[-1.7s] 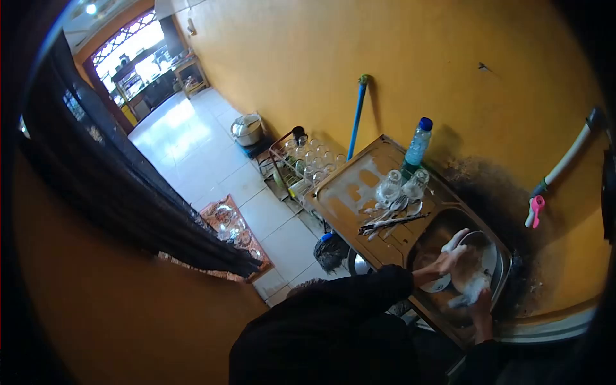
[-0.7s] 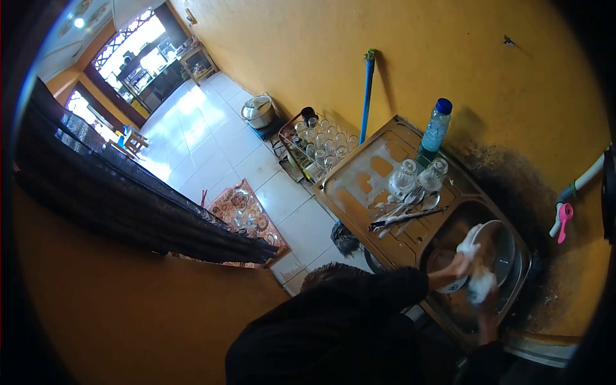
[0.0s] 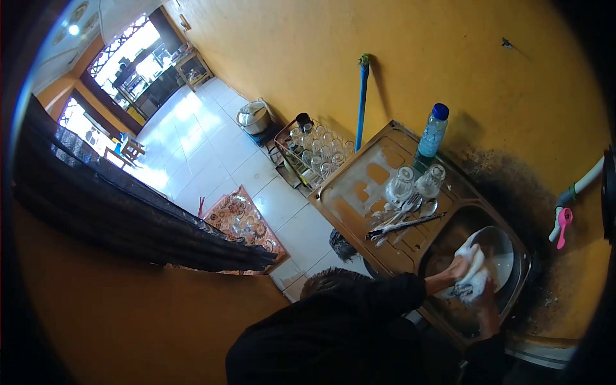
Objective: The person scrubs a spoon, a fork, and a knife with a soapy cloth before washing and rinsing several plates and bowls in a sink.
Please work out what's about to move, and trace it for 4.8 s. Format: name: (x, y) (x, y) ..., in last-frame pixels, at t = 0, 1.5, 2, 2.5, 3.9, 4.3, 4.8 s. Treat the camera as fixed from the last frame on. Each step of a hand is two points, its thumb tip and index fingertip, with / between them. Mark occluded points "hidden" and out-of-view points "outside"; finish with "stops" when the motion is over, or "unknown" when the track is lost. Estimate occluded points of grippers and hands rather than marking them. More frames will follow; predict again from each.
soapy dishcloth: (471, 283) (495, 304) (496, 307) (484, 288) (503, 343) (504, 339) (526, 281)
white ceramic bowl: (489, 257) (485, 257) (479, 260) (474, 250) (442, 265) stops
white ceramic bowl: (504, 273) (504, 273) (504, 273) (504, 273) (493, 273) (491, 270) (519, 263)
left hand: (478, 247)/(480, 240) (466, 277)/(472, 272) (471, 265)/(472, 260) (465, 259)/(464, 254) (485, 260)/(488, 251) (492, 249)/(489, 241) (507, 250)/(510, 236)
right hand: (461, 289)/(472, 278) (488, 295)/(497, 290) (491, 302)/(499, 293) (487, 285)/(488, 279) (503, 341)/(507, 335) (505, 338)/(506, 334) (518, 284)/(520, 278)

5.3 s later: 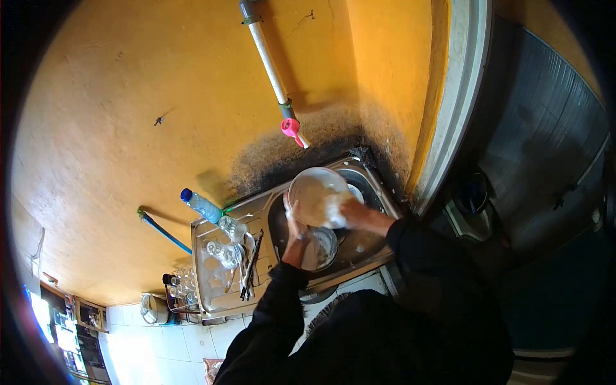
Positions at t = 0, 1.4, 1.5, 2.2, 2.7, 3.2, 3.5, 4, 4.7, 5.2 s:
soapy dishcloth: (333, 209) (325, 199) (326, 205) (355, 188) (354, 208) (365, 196) (357, 182) (358, 194) (392, 161) (343, 181)
white ceramic bowl: (318, 196) (319, 204) (319, 205) (319, 212) (325, 193) (325, 192) (325, 203) (302, 202) (334, 192) (332, 191)
left hand: (300, 204)/(295, 193) (309, 200)/(308, 193) (309, 202)/(307, 195) (312, 220)/(311, 215) (324, 211)/(324, 210) (324, 205)/(321, 200) (318, 206)/(317, 204) (309, 207)/(312, 203) (321, 201)/(318, 197) (312, 202)/(309, 197)
right hand: (329, 220)/(323, 212) (324, 206)/(316, 194) (324, 200)/(316, 187) (345, 206)/(346, 182) (348, 204)/(354, 180) (345, 201)/(352, 183) (346, 181)/(333, 180) (352, 213)/(353, 200) (366, 189)/(365, 184) (342, 194)/(338, 176)

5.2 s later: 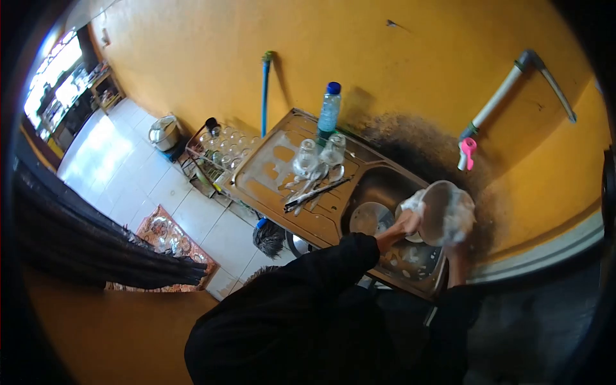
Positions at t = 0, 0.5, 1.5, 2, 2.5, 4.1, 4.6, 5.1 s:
soapy dishcloth: (459, 217) (425, 209) (411, 242) (433, 266) (448, 270) (453, 224) (407, 219) (423, 218)
white ceramic bowl: (441, 213) (425, 212) (401, 217) (379, 226) (386, 235) stops
white ceramic bowl: (408, 229) (408, 229) (408, 229) (408, 229) (413, 221) (436, 203) (418, 201) (423, 200)
left hand: (424, 204)/(422, 197) (408, 195)/(409, 188) (382, 204)/(386, 197) (364, 211)/(361, 206) (404, 210)/(402, 205) (422, 196)/(425, 188) (395, 199)/(398, 189) (405, 196)/(412, 191)
right hand: (449, 223)/(459, 211) (415, 230)/(419, 227) (408, 247)/(408, 236) (441, 264)/(439, 255) (453, 277)/(457, 262) (455, 234)/(453, 229) (404, 227)/(405, 216) (414, 226)/(412, 219)

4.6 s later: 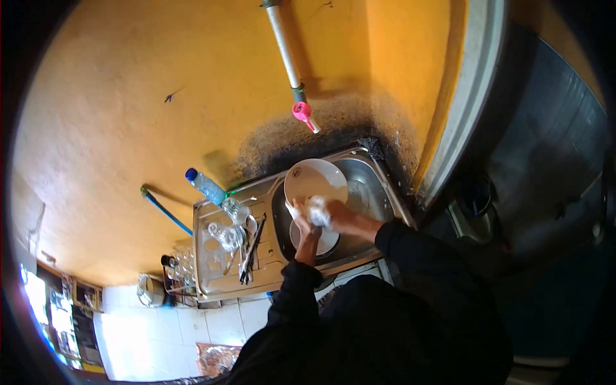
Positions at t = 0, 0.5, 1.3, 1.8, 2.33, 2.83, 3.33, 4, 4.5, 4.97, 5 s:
soapy dishcloth: (319, 211) (330, 197) (311, 206) (310, 176) (317, 179) (356, 187) (361, 195) (368, 188) (345, 191) (364, 185) (361, 186)
white ceramic bowl: (316, 188) (305, 191) (305, 178) (307, 188) (304, 191) (307, 175) (321, 182) (323, 189) (307, 187) stops
left hand: (299, 204)/(294, 194) (291, 202)/(298, 190) (285, 193)/(297, 185) (290, 191)/(295, 180) (295, 193)/(291, 181) (292, 189)/(298, 183) (324, 197)/(327, 193) (322, 189)/(321, 184) (321, 199)/(325, 190) (298, 191)/(300, 187) (302, 191)/(304, 187)
right hand: (323, 218)/(314, 211) (328, 210)/(323, 207) (315, 213)/(309, 208) (310, 205)/(300, 188) (316, 208)/(314, 199) (340, 183)/(339, 172) (346, 194)/(352, 189) (347, 187)/(349, 175) (339, 176)/(330, 176) (340, 203)/(340, 199) (338, 198)/(339, 191)

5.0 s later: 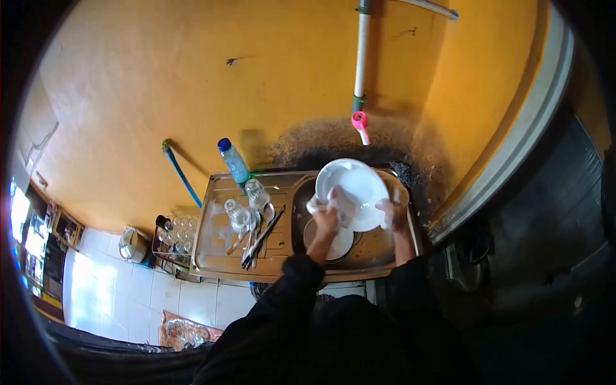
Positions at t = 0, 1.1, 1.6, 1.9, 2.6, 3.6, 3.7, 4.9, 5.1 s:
soapy dishcloth: (393, 206) (356, 223) (353, 218) (345, 220) (354, 192) (381, 217) (381, 215) (416, 228) (418, 249)
white ceramic bowl: (352, 194) (358, 193) (344, 197) (349, 194) (347, 201) (347, 204) (347, 213) (333, 223) (333, 231)
left hand: (339, 195)/(341, 192) (337, 199)/(339, 190) (326, 204)/(332, 198) (327, 200)/(335, 193) (332, 202)/(335, 197) (342, 214)/(343, 212) (340, 214)/(341, 213) (315, 218)/(313, 215) (315, 225)/(309, 225)
right hand: (370, 212)/(371, 205) (355, 227)/(360, 224) (352, 229)/(353, 227) (351, 226)/(352, 224) (342, 217)/(342, 210) (367, 214)/(369, 216) (370, 214)/(372, 216) (404, 232)/(410, 223) (405, 261)/(418, 238)

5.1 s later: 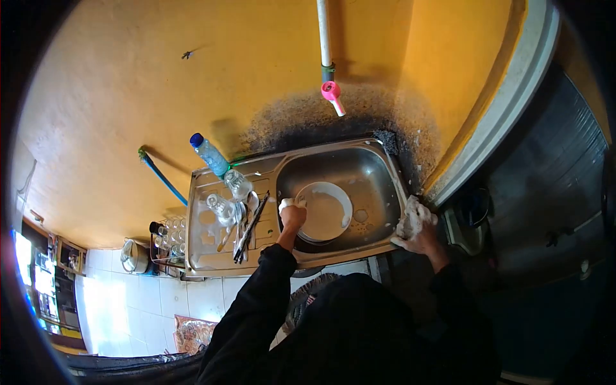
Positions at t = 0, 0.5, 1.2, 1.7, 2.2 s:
soapy dishcloth: (413, 220) (411, 204) stops
white ceramic bowl: (322, 211) (317, 215) (321, 199) (339, 179) (340, 175)
white plate: (321, 238) (323, 232) (325, 224) (344, 201) (337, 190)
left hand: (303, 207)/(296, 208) (299, 206)/(293, 203) (307, 199)/(309, 198) (328, 186)/(326, 179) (347, 135)/(345, 128)
right hand: (400, 234)/(411, 209) (343, 207)/(350, 199) (336, 190)/(333, 193) (348, 174)/(351, 176) (336, 107)/(336, 96)

